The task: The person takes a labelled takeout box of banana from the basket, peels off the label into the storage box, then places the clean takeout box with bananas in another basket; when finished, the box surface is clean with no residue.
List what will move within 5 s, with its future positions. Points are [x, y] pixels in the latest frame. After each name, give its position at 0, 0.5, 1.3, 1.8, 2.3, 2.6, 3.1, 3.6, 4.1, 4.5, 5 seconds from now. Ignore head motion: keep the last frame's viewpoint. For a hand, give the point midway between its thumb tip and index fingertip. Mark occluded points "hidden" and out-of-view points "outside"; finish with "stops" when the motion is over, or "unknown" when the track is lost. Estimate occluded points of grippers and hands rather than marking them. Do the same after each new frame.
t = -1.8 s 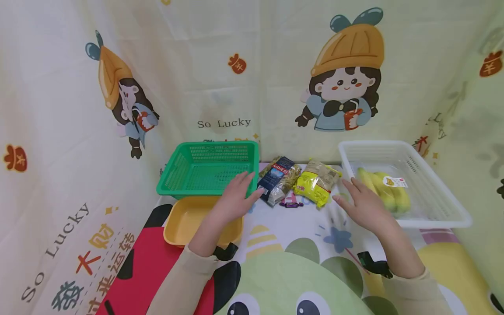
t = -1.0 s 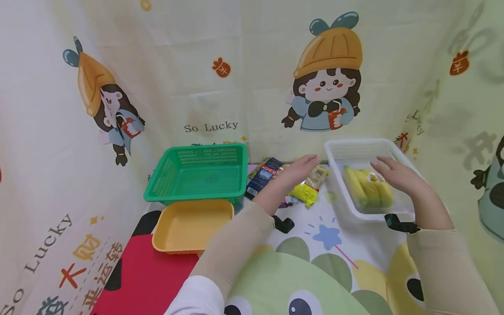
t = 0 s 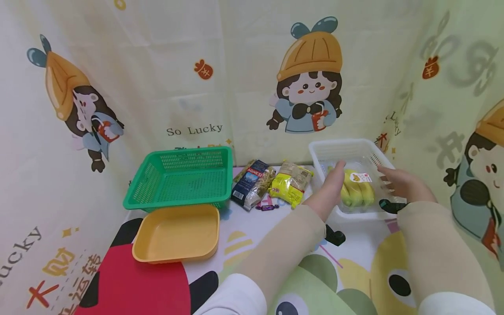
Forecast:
clear plastic box of bananas: [358, 188] [355, 188] [360, 179] [346, 164] [320, 170] [302, 174] [282, 181] [274, 187] [274, 196] [276, 205] [275, 209]
white banana label sticker: [361, 177] [360, 177] [364, 167] [353, 155] [326, 160] [308, 166] [286, 174] [274, 179] [275, 188] [275, 198] [276, 202]
left hand: [343, 165] [340, 175] [346, 169] [334, 161] [303, 167] [284, 173] [264, 180] [250, 186] [247, 190] [248, 196] [248, 199]
right hand: [383, 169] [381, 172] [383, 159] [373, 148] [348, 154] [332, 161] [313, 173] [305, 176] [303, 161] [293, 166] [290, 172]

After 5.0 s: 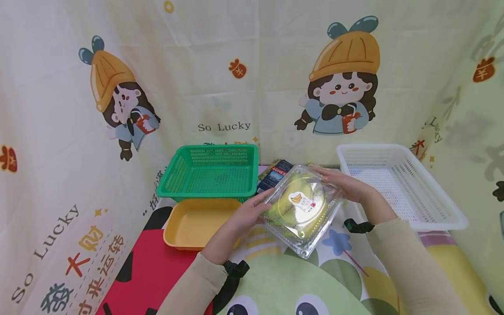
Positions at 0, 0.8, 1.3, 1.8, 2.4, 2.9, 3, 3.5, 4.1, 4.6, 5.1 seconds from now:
clear plastic box of bananas: [302, 209] [298, 200] [294, 201] [294, 207] [293, 218] [290, 222] stops
white banana label sticker: [302, 202] [299, 193] [293, 196] [290, 200] [293, 214] [288, 218] stops
left hand: [273, 197] [255, 184] [257, 185] [256, 191] [259, 202] [256, 206] stops
right hand: [318, 173] [335, 181] [334, 192] [334, 190] [327, 201] [321, 206] [320, 206] [319, 205] [319, 206] [319, 206] [325, 197]

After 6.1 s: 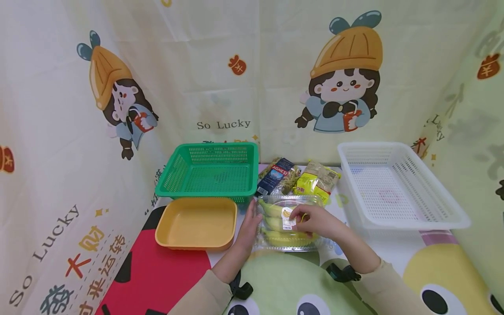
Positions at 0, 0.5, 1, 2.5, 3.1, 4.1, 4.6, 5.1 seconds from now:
white banana label sticker: [288, 219] [288, 219] [288, 217] [295, 213] [294, 208] stops
right hand: [292, 228] [293, 230] [292, 226] [294, 212] [292, 207] [293, 205] stops

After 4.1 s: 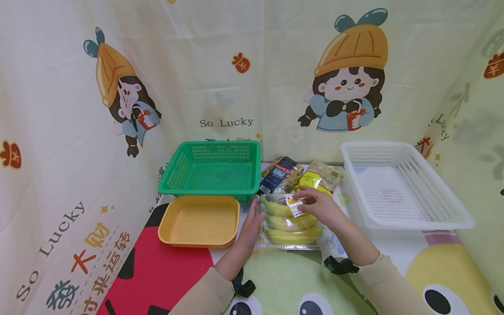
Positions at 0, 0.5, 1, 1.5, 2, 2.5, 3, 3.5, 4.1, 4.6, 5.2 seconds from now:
white banana label sticker: [295, 206] [295, 204] [296, 204] [297, 205] [294, 202] [295, 201] [294, 201] [294, 202] [294, 202] [294, 202] [288, 193]
yellow plastic storage tray: [199, 220] [199, 220] [199, 220] [199, 220] [199, 220] [199, 220] [199, 220] [199, 220] [203, 220] [214, 222] [214, 222]
right hand: [296, 204] [296, 204] [297, 202] [296, 202] [296, 202] [297, 202] [296, 202] [296, 202] [296, 202] [296, 203] [289, 194]

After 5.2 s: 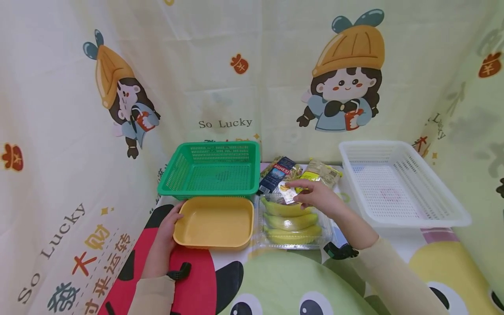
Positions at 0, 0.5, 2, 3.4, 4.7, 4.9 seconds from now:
white banana label sticker: [287, 192] [253, 198] [197, 216] [195, 221] [199, 224] [199, 224]
right hand: [289, 193] [257, 197] [200, 220] [198, 224] [202, 221] [208, 215]

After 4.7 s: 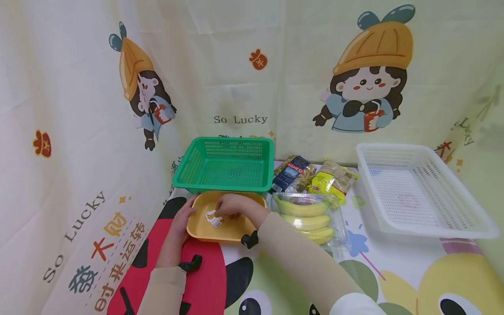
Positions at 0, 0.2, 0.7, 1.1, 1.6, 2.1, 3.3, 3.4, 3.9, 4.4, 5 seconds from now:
left hand: [195, 202] [194, 201] [189, 197] [232, 200] [272, 197] [276, 198] [277, 202] [275, 202] [272, 203] [273, 203] [275, 198]
right hand: [214, 216] [220, 210] [263, 191] [303, 190] [334, 192] [334, 200] [335, 199] [335, 199] [337, 202] [336, 204] [342, 198]

